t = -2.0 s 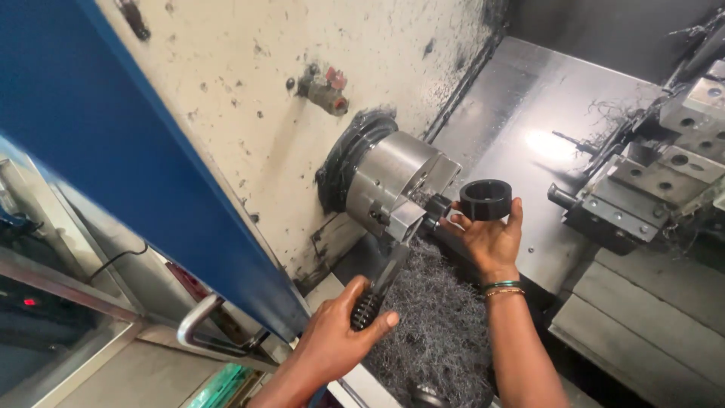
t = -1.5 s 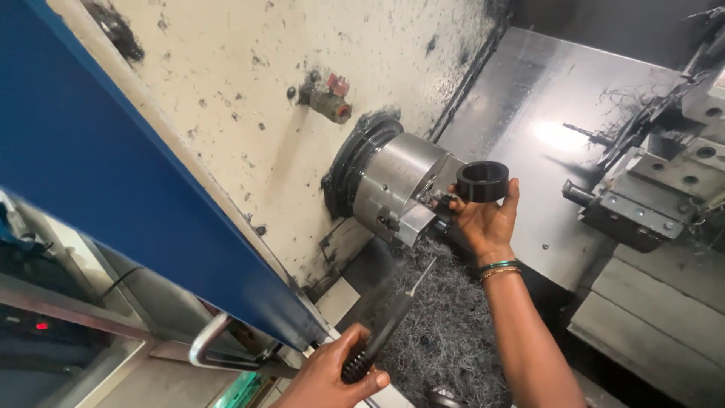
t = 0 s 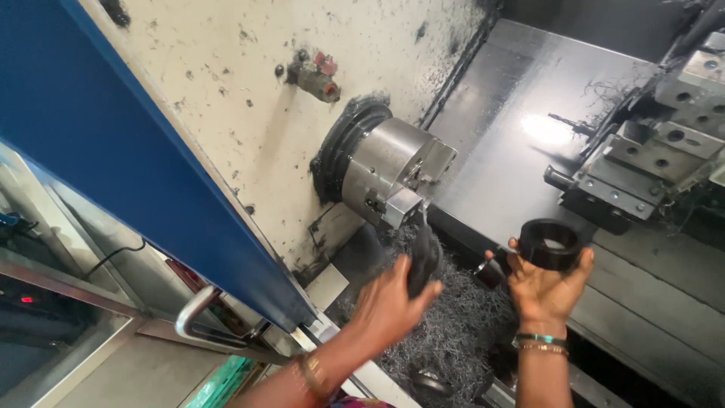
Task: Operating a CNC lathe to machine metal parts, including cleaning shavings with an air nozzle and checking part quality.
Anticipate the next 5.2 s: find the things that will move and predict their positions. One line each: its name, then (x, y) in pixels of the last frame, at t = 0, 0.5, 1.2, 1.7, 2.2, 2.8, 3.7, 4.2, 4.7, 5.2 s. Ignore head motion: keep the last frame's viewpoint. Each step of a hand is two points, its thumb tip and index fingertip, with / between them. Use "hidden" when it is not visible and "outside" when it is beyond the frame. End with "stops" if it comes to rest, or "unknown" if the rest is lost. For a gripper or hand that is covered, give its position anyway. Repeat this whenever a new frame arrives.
air blow gun with blue trigger: (423, 256) (422, 272) (428, 217) (401, 299) (418, 302) (421, 311) (413, 280) (252, 331) (226, 327) (224, 328)
black metal ring blank: (549, 244) (572, 302) (551, 304) (545, 313) (486, 228) (465, 196) (466, 250) (457, 234) (451, 213) (444, 210)
machined black metal ring: (491, 272) (506, 324) (493, 330) (492, 336) (453, 262) (438, 226) (445, 287) (449, 269) (441, 249) (442, 245)
left hand: (437, 285)/(410, 272) (437, 297)/(417, 290) (448, 232)/(422, 229) (414, 314)/(394, 297) (426, 344)/(400, 317) (421, 353)/(400, 325) (421, 319)/(399, 290) (259, 352)/(252, 340) (235, 327)/(228, 310) (236, 329)/(230, 313)
right hand: (596, 251)/(549, 227) (617, 315)/(572, 283) (596, 315)/(552, 288) (591, 320)/(545, 295) (522, 229)/(477, 218) (498, 196)/(458, 187) (493, 244)/(457, 239) (478, 235)/(462, 226) (463, 215)/(461, 210) (450, 209)/(450, 201)

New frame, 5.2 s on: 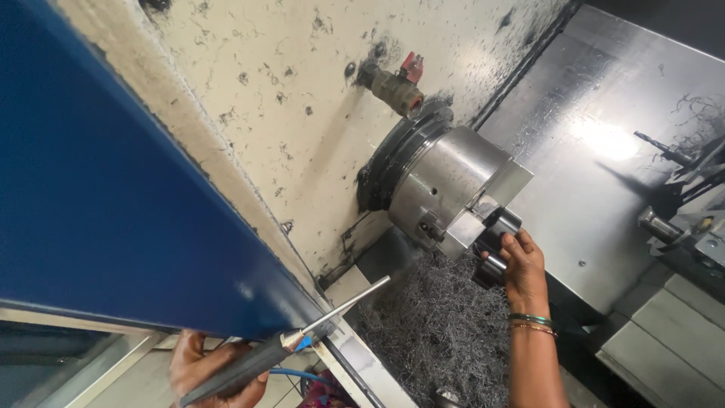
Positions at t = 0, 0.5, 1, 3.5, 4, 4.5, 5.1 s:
air blow gun with blue trigger: (252, 363) (256, 367) (243, 350) hidden hidden (236, 336) (232, 342)
machined black metal ring: (489, 271) (494, 282) (504, 288) (504, 289) (503, 291) (513, 293) (516, 386)
left hand: (265, 366)/(259, 345) (267, 366)/(263, 348) (253, 355)/(255, 326) unknown
right hand: (506, 233)/(503, 221) (503, 231)/(505, 224) (498, 230)/(509, 222) (493, 233)/(507, 223) (490, 235)/(508, 225) (492, 245)/(511, 229) (482, 316)/(481, 322)

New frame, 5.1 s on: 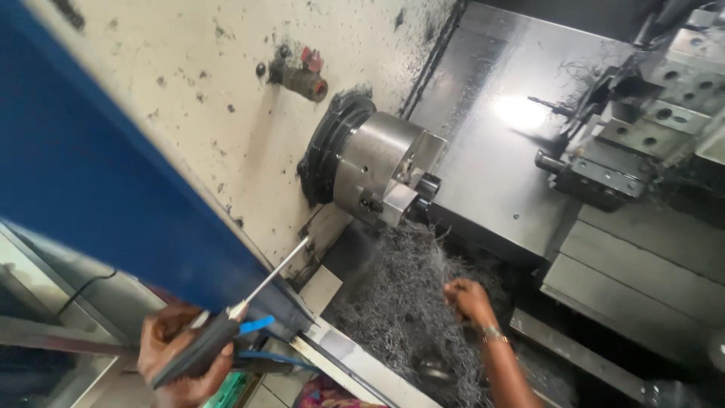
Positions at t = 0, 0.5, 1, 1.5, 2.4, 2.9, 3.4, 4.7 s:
air blow gun with blue trigger: (206, 342) (250, 310) (253, 279) (273, 250) (305, 290) outside outside outside
machined black metal ring: (483, 336) outside outside outside hidden hidden hidden outside
blue sliding lathe door with window: (96, 193) (96, 193) (96, 193) (96, 193) (88, 217) outside outside outside
left hand: (228, 337)/(215, 322) (255, 333)/(245, 315) (262, 305)/(236, 277) (279, 266)/(268, 243) (308, 317)/(293, 298) outside outside outside
right hand: (446, 286)/(446, 291) (509, 377)/(499, 375) outside outside outside outside unknown

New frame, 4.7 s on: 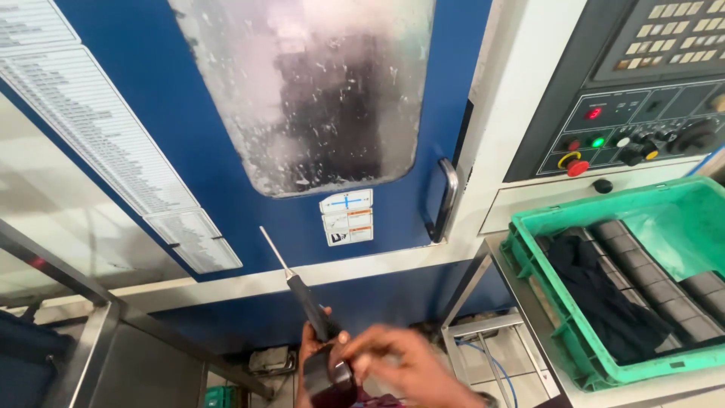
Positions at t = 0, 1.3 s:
air blow gun with blue trigger: (309, 306) (440, 371)
machined black metal ring: (328, 377) (315, 344)
left hand: (335, 334)/(327, 310) (324, 311)/(334, 303)
right hand: (356, 379)/(344, 369) (453, 396)/(465, 401)

